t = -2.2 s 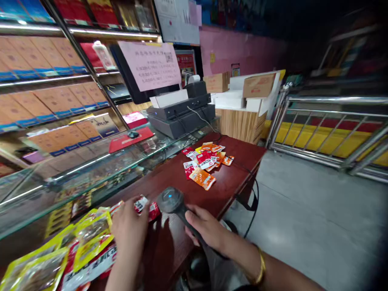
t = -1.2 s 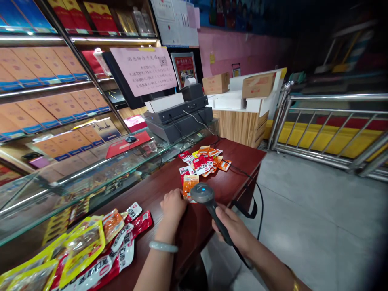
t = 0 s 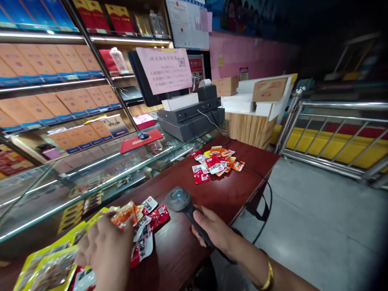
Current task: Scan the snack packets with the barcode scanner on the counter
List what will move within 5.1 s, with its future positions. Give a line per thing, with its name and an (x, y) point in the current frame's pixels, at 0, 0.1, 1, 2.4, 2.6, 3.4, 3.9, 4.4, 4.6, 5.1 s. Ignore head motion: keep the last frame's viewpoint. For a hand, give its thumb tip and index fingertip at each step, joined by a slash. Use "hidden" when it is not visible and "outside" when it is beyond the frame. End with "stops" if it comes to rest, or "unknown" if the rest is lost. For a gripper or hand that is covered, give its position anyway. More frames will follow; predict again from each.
gray handheld barcode scanner: (187, 209) (191, 206) (225, 194) (174, 196) (197, 184) (218, 178) (195, 204) (190, 214) (207, 206) (243, 194)
red and white snack packet: (201, 173) (201, 173) (197, 178) (135, 206) stops
red and white snack packet: (198, 155) (198, 155) (198, 155) (198, 155) (198, 155) (196, 161) (177, 201) (136, 216) stops
left hand: (129, 212)/(115, 215) (142, 205)/(131, 206) (195, 180)/(189, 173) (150, 185)/(142, 184) (185, 163)/(182, 169) (198, 170)/(191, 173) (181, 210)/(172, 217) (129, 223)/(116, 235) (167, 205)/(161, 209) (221, 180)/(220, 174)
right hand: (195, 210)/(186, 215) (199, 208)/(190, 213) (235, 196)/(221, 199) (180, 195)/(178, 206) (204, 183)/(198, 193) (224, 178)/(217, 187) (203, 205)/(200, 215) (199, 215)/(192, 221) (216, 208)/(205, 213) (250, 198)/(238, 199)

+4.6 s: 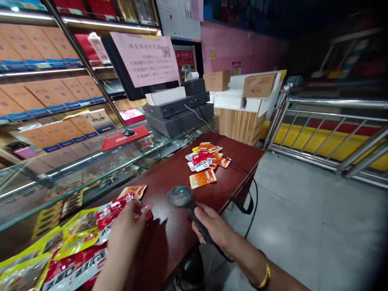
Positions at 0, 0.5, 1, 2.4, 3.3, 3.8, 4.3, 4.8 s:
gray handheld barcode scanner: (189, 206) (225, 192) (213, 199) (191, 192) (202, 184) (186, 189) (187, 190) (210, 179)
orange snack packet: (202, 178) (207, 172) (184, 195) (142, 203) stops
red and white snack packet: hidden hidden (194, 161) (194, 161) (188, 163) (170, 179) (138, 188) (153, 182)
left hand: (149, 206)/(142, 210) (206, 178)/(206, 172) (182, 189)/(178, 190) (152, 184)/(144, 183) (186, 172)/(181, 174) (171, 186)/(168, 189) (140, 183)/(144, 191) (195, 174)/(190, 172)
right hand: (195, 208)/(187, 213) (231, 196)/(221, 197) (220, 202)/(210, 204) (196, 192)/(192, 198) (210, 184)/(206, 195) (191, 192)/(188, 201) (192, 192)/(186, 198) (214, 180)/(208, 187)

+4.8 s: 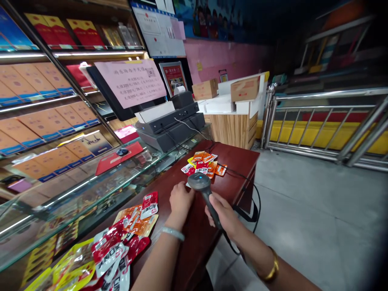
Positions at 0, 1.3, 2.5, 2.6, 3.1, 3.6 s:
gray handheld barcode scanner: (205, 192) (163, 215) (207, 195) (207, 193) (209, 197) (191, 214)
red and white snack packet: (189, 184) (140, 223) (137, 229) (137, 229) (137, 229) hidden
red and white snack packet: (189, 170) (189, 170) (187, 168) (187, 168) (180, 187) (158, 212)
left hand: (192, 188)/(188, 186) (142, 222)/(131, 228) unknown
right hand: (209, 194)/(205, 201) (170, 214)/(170, 225) (212, 195)/(205, 199) (212, 195)/(205, 198) (214, 200)/(207, 204) (196, 220)/(190, 221)

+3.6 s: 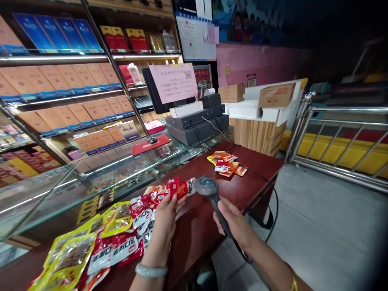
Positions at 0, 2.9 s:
gray handheld barcode scanner: (213, 196) (239, 194)
left hand: (179, 195)/(177, 193) (218, 170)/(211, 171)
right hand: (218, 200)/(210, 203) (247, 194)/(234, 195)

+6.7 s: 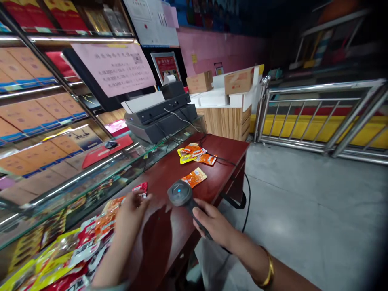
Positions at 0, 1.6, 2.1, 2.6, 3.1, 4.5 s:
gray handheld barcode scanner: (188, 203) (189, 190) (223, 176) (213, 187) (202, 198) (166, 191)
orange snack packet: (194, 177) (126, 204) (122, 213) (122, 213) (122, 213) hidden
orange snack packet: (207, 159) (207, 159) (209, 159) (186, 187) (180, 196) (122, 210)
left hand: (160, 194)/(155, 189) (142, 197)/(134, 194) (211, 166)/(213, 158) (189, 188)/(186, 184) (180, 201)/(169, 199) (125, 199)/(109, 197)
right hand: (193, 207)/(185, 208) (195, 191)/(187, 198) (228, 177)/(219, 180) (219, 189)/(212, 190) (206, 201)/(200, 201) (171, 192)/(171, 203)

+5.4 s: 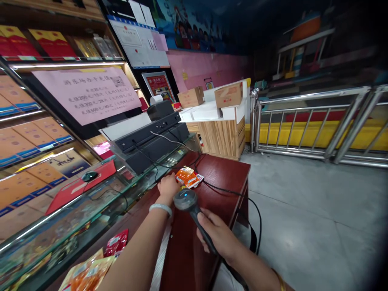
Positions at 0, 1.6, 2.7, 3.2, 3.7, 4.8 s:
gray handheld barcode scanner: (193, 209) outside (166, 281) outside (180, 271) (207, 245)
orange snack packet: (187, 177) outside outside outside hidden hidden
small yellow snack packet: (178, 189) (178, 189) hidden hidden outside outside
orange snack packet: hidden (192, 212) (192, 212) (192, 212) (192, 212) (180, 236)
left hand: (181, 182)/(176, 177) outside unknown
right hand: (198, 211)/(190, 214) outside outside/(167, 283) outside (186, 282)/(181, 277) (213, 255)/(205, 247)

